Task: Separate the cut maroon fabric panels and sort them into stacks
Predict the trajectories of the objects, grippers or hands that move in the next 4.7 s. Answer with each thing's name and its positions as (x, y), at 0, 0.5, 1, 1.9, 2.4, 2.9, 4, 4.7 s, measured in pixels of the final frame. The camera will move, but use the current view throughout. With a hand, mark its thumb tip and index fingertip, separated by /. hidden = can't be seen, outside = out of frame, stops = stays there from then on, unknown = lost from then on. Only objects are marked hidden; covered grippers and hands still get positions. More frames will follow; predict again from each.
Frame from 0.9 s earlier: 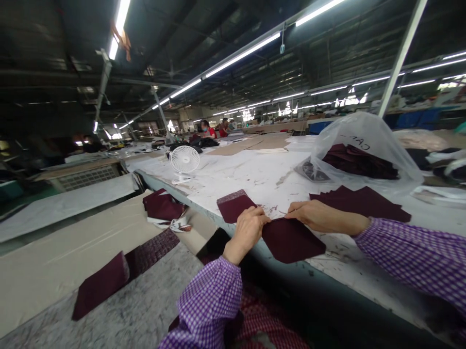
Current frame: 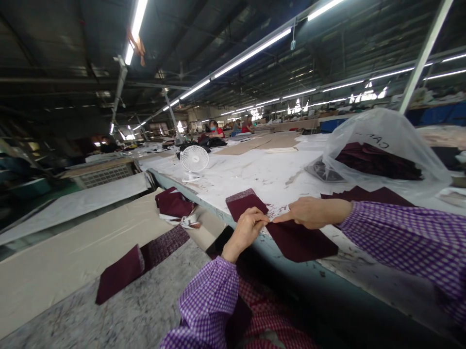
maroon fabric panel: (301, 240) (302, 240) (306, 241) (356, 219) (385, 205) (385, 205) hidden hidden
maroon fabric panel: (245, 204) (245, 204) (245, 204) (249, 202) (244, 202) (233, 195) (309, 240) (309, 243)
left hand: (267, 221)/(273, 222) (261, 219)/(261, 212) (257, 219)/(255, 214) (241, 207)/(243, 208) (234, 204)/(234, 205) (208, 199)/(209, 201) (296, 217)/(302, 219) (297, 216)/(305, 220)
right hand: (298, 217)/(278, 221) (295, 221)/(274, 215) (296, 226)/(296, 220) unknown

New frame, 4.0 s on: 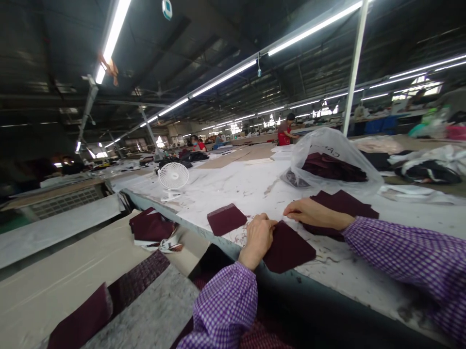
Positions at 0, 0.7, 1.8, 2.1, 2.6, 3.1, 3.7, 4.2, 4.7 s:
maroon fabric panel: (287, 247) (287, 250) (282, 248) (282, 249) (282, 248) (285, 246) (329, 214) (293, 207) (266, 227)
left hand: (273, 226)/(280, 227) (274, 225)/(282, 228) (256, 231)/(260, 235) (250, 233)/(254, 235) (243, 232)/(249, 229) (243, 232)/(248, 230) (233, 225)/(233, 224) (263, 226)/(253, 208) (245, 231)/(257, 215)
right hand: (288, 217)/(285, 219) (288, 223)/(288, 226) (283, 229)/(267, 232) (279, 228)/(260, 233) (274, 229)/(256, 230) (276, 230)/(276, 228) (322, 199)/(318, 195) (293, 193)/(296, 192) (284, 212)/(288, 215)

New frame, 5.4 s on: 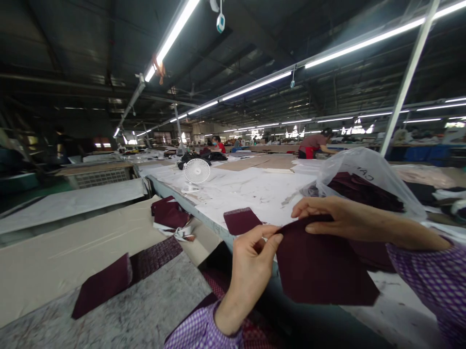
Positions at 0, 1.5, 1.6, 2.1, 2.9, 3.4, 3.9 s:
maroon fabric panel: (322, 264) (310, 292) (314, 295) (317, 296) (307, 293) (310, 295) (297, 289)
left hand: (281, 232)/(280, 231) (274, 244)/(280, 254) (275, 242)/(278, 256) (272, 238)/(276, 247) (271, 246)/(276, 255) (277, 254)/(280, 248) (267, 250)/(273, 255)
right hand: (305, 228)/(294, 219) (288, 237)/(288, 245) (289, 235)/(289, 243) (287, 233)/(286, 238) (293, 226)/(288, 234) (294, 240)/(290, 252) (285, 247)/(280, 261)

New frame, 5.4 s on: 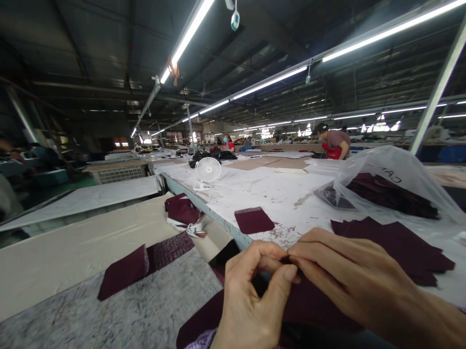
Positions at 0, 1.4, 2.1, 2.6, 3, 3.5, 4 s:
maroon fabric panel: (313, 299) (385, 248) (392, 233) hidden hidden hidden hidden
left hand: (287, 261)/(287, 260) (258, 231)/(258, 228) (250, 222)/(253, 225) (261, 225)/(259, 225) (262, 226)/(258, 222) (253, 220)/(256, 222) (256, 218)/(252, 218)
right hand: (309, 262)/(296, 274) (372, 220)/(370, 220) (283, 216)/(275, 215) (275, 213)/(270, 214) (278, 212)/(272, 214) (275, 211)/(269, 213) (263, 221)/(256, 220)

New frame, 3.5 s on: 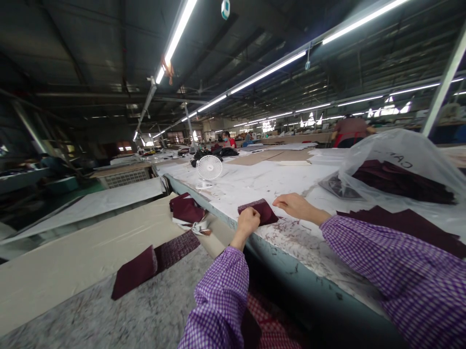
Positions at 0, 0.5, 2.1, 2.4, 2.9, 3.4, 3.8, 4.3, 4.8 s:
maroon fabric panel: (261, 211) (260, 213) (174, 201) (202, 207) (232, 200) (285, 228) (313, 256) (331, 266) (333, 266)
left hand: (257, 215)/(260, 217) (259, 213)/(256, 214) (145, 195)/(147, 209) (184, 196)/(184, 207) (212, 188)/(211, 193) (292, 245)/(290, 236) (295, 222)/(295, 225) (310, 238)/(316, 239) (309, 236)/(315, 240)
right hand: (278, 205)/(273, 208) (267, 216)/(259, 215) (272, 200)/(272, 203) (273, 207)/(273, 200) (268, 200)/(269, 201) (278, 215)/(276, 218) (314, 243)/(296, 221) (333, 230)/(328, 235) (331, 234)/(329, 239)

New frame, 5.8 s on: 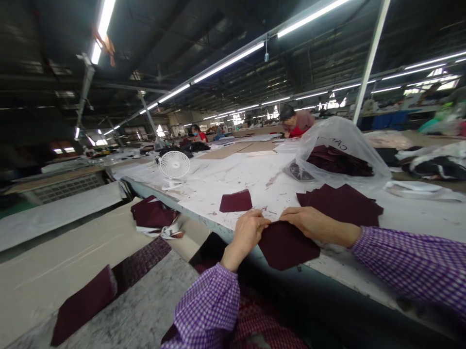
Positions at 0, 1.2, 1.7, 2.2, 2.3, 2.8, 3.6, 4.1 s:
maroon fabric panel: (287, 244) (276, 248) (276, 247) (320, 206) (344, 200) stops
maroon fabric panel: (236, 201) (236, 201) (236, 201) (244, 204) (248, 208) (278, 246) (280, 242) (281, 242)
left hand: (269, 223)/(274, 225) (249, 227)/(253, 229) (238, 213)/(238, 203) (234, 210)/(237, 213) (235, 212)/(238, 216) (274, 244)/(276, 250) (272, 217)/(278, 218) (272, 218)/(278, 221)
right hand: (292, 222)/(278, 225) (285, 219)/(262, 225) (275, 226)/(265, 220) (312, 188)/(311, 188) (321, 187)/(320, 184) (280, 224)/(267, 204) (285, 211)/(280, 215) (286, 214)/(283, 218)

